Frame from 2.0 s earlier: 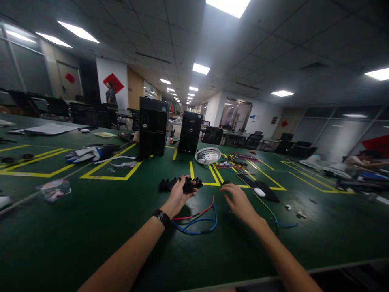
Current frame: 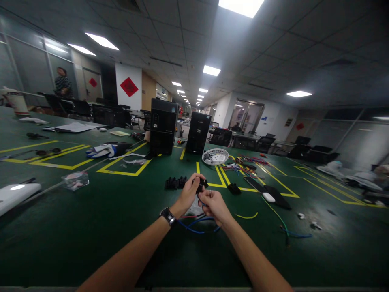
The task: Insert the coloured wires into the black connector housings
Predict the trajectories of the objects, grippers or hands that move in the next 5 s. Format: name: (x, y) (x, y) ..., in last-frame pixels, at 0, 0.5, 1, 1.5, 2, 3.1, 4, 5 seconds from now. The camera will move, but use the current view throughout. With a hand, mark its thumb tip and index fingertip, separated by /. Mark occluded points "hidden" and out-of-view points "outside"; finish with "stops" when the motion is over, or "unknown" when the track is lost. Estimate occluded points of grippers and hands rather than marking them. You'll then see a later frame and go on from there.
black connector housing: (200, 187) (200, 188) (178, 171) (213, 180) (213, 183) (209, 183) stops
black connector housing: (234, 189) (234, 189) (234, 189) (234, 189) (234, 189) (234, 189) (195, 188) (194, 186)
short green and yellow wire: (246, 217) (246, 217) (246, 217) (246, 217) (246, 217) (246, 217) hidden (202, 199)
short blue wire: (210, 219) (209, 218) (203, 213) (198, 224) stops
left hand: (200, 177)/(205, 179) (203, 183)/(206, 183) (169, 163)/(175, 164) (189, 173)/(190, 172) (197, 188)/(200, 181) (203, 203)/(208, 198) (192, 176)/(198, 178) (191, 176)/(199, 176)
right hand: (198, 192)/(202, 198) (198, 195)/(198, 205) (200, 192)/(196, 194) (213, 188)/(211, 175) (215, 188)/(213, 178) (214, 185)/(211, 175) (233, 204)/(227, 196) (198, 193)/(198, 200)

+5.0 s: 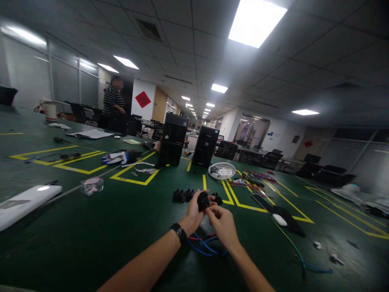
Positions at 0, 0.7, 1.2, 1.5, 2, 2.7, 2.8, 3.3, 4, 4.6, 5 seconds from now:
black connector housing: (218, 199) (218, 199) (218, 199) (218, 199) (218, 199) (218, 199) (218, 199) (223, 201) hidden hidden (252, 212)
black connector housing: (203, 201) (209, 206) (198, 198) (191, 193) (180, 186) (230, 199) (227, 199) (231, 201) (235, 202) (249, 209) (258, 214)
black connector housing: (178, 195) (178, 195) (178, 195) (178, 195) hidden hidden hidden hidden hidden hidden (226, 208)
black connector housing: (189, 195) (189, 195) (189, 195) (189, 195) (189, 195) (195, 194) (194, 194) (207, 197) (203, 198) (214, 200) (242, 210)
black connector housing: (208, 197) (208, 197) (208, 197) (208, 197) (208, 197) (208, 197) (208, 197) (208, 197) (215, 205) (219, 201) (246, 211)
short green and yellow wire: (213, 216) (213, 215) (206, 205) (196, 204) (191, 215) (199, 222) stops
left hand: (201, 190)/(208, 191) (210, 195)/(215, 194) unknown
right hand: (208, 209)/(206, 217) (208, 210)/(207, 223) (204, 203)/(204, 216) (199, 202)/(198, 213) (196, 212)/(195, 213) (233, 207)/(228, 191) (231, 206)/(227, 191) (231, 206)/(228, 191) (218, 203)/(209, 200) (226, 206)/(223, 195) (259, 214)/(255, 208)

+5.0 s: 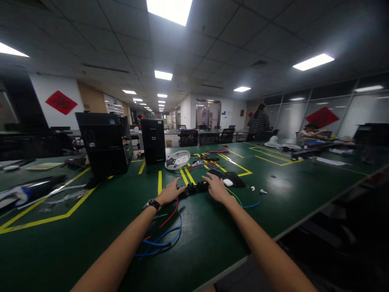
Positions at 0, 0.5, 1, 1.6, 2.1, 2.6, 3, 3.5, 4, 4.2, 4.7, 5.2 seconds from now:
black connector housing: (182, 193) (165, 197) (132, 195) (133, 197) (138, 198) (138, 197) (142, 198) (134, 198) (130, 204) (138, 202) stops
black connector housing: (189, 190) (176, 193) (176, 193) (176, 193) (176, 193) (176, 193) (176, 193) (176, 193) (176, 192) (176, 191) (155, 191) (142, 202)
short blue wire: (250, 206) (244, 206) (210, 184) (158, 204) (159, 205) (159, 207) (161, 209) (157, 206) (157, 233) (157, 233) hidden hidden
left hand: (185, 187)/(181, 178) (171, 204)/(171, 194) (147, 194)/(140, 188) (139, 190)/(138, 183) (139, 190)/(143, 186) (141, 190)/(147, 185) (141, 189)/(151, 184) (125, 188)/(142, 184) (124, 191)/(131, 194) (127, 194)/(133, 194) (151, 187)/(153, 186) (141, 190)/(151, 190)
right hand: (207, 185)/(205, 181) (239, 206)/(237, 208) (195, 180)/(196, 185) (144, 199)/(148, 203) (146, 200)/(150, 207) (146, 202)/(151, 209) (148, 203)/(151, 209) (146, 200)/(151, 212) (161, 201)/(162, 196) (174, 195)/(176, 189) (161, 191)/(160, 189) (245, 208)/(232, 201)

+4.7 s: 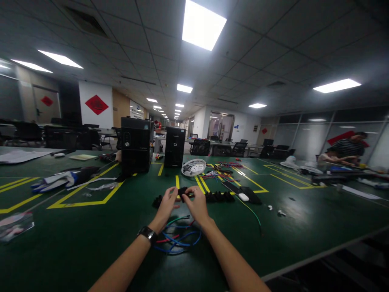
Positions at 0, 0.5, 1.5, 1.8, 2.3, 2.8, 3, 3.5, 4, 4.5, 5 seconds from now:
black connector housing: (158, 202) (158, 202) (158, 202) (158, 202) (158, 202) (158, 202) (158, 202) (164, 202) (171, 201) (171, 204) (167, 205)
black connector housing: (183, 193) (172, 200) (171, 198) (172, 199) (174, 198) (135, 196) (154, 195) (178, 195) (181, 200) stops
black connector housing: (210, 197) (210, 197) (210, 197) (210, 197) (210, 197) (210, 197) (210, 197) (210, 197) (210, 197) (202, 192) (152, 192)
long green and yellow wire: (254, 214) (251, 210) (194, 217) (199, 219) (204, 224) (204, 220) (187, 225) (190, 228) stops
left hand: (177, 189)/(177, 188) (169, 190)/(176, 191) (168, 189)/(176, 188) (171, 190)/(178, 187) (175, 192)/(178, 190) (123, 189)/(134, 187) (147, 186)/(151, 188) (171, 190)/(172, 186) (169, 209)/(173, 191) (172, 196)/(172, 187) (152, 183)/(149, 183)
right hand: (185, 194)/(184, 192) (264, 226)/(249, 216) (178, 201)/(178, 210) (177, 203)/(179, 212) (176, 205)/(175, 218) (180, 207)/(178, 216) (180, 211)/(175, 212) (176, 205)/(174, 187) (180, 205)/(182, 188) (200, 198)/(200, 188) (171, 219)/(170, 196)

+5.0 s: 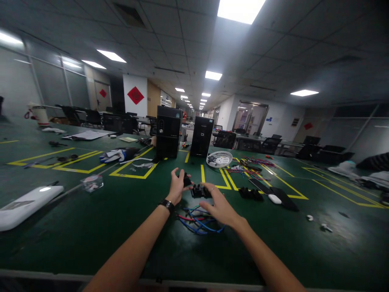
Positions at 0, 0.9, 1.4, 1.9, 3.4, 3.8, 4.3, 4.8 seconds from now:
black connector housing: (184, 178) (195, 189) (197, 189) (197, 186) (196, 186) (201, 188) (192, 183) (179, 184)
red wire: (196, 219) (268, 222) (308, 224) (282, 202) (221, 207) (222, 207) (213, 204) (206, 217)
long blue wire: (207, 232) (287, 235) (295, 239) (303, 244) stops
left hand: (183, 169)/(180, 169) (190, 177)/(186, 173) (195, 177)/(193, 175) (196, 179)/(195, 174) (196, 178)/(202, 176) (202, 177)/(207, 177) (190, 171)/(197, 176) (175, 173)/(178, 176)
right hand: (200, 205)/(200, 184) (293, 237)/(283, 228) (267, 219)/(263, 219) (278, 185)/(275, 183) (199, 190)/(202, 195) (201, 191)/(204, 198) (194, 192)/(194, 204) (188, 211)/(185, 211)

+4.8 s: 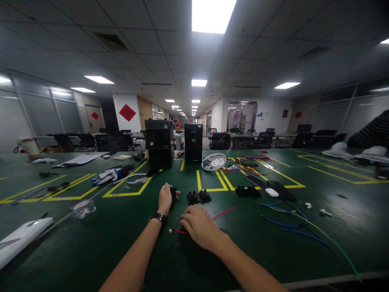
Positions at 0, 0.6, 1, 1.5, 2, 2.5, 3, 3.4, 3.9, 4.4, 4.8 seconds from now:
black connector housing: (243, 191) (237, 190) (204, 188) (200, 197) (198, 195) (196, 195) (200, 196) (161, 185) (167, 197) (172, 204) hidden
black connector housing: (255, 192) (255, 192) (255, 192) (255, 192) (255, 192) (255, 192) (255, 192) (255, 192) (255, 192) (224, 195) (194, 198)
black connector housing: (173, 193) (185, 202) (182, 204) (182, 204) (182, 204) (182, 204) (182, 204) (182, 204) (182, 204) (182, 204) hidden
red wire: (204, 223) (199, 231) stops
short blue wire: (283, 211) (283, 211) (283, 211) (270, 208) (218, 197) (204, 206) (210, 210) (231, 196) (204, 245) stops
left hand: (168, 183)/(172, 186) (180, 186)/(181, 186) (197, 182)/(201, 183) (195, 186)/(203, 187) (193, 186)/(200, 186) (190, 185)/(198, 183) (198, 189)/(203, 184) (156, 180)/(163, 178) (167, 187)/(168, 189) (168, 185)/(168, 184) (190, 187)/(191, 186)
right hand: (182, 220)/(180, 221) (238, 193)/(236, 191) (209, 191)/(206, 187) (263, 205)/(260, 204) (212, 187)/(213, 194) (198, 197)/(201, 207) (200, 201)/(202, 211) (218, 188)/(215, 197) (244, 203)/(238, 200) unknown

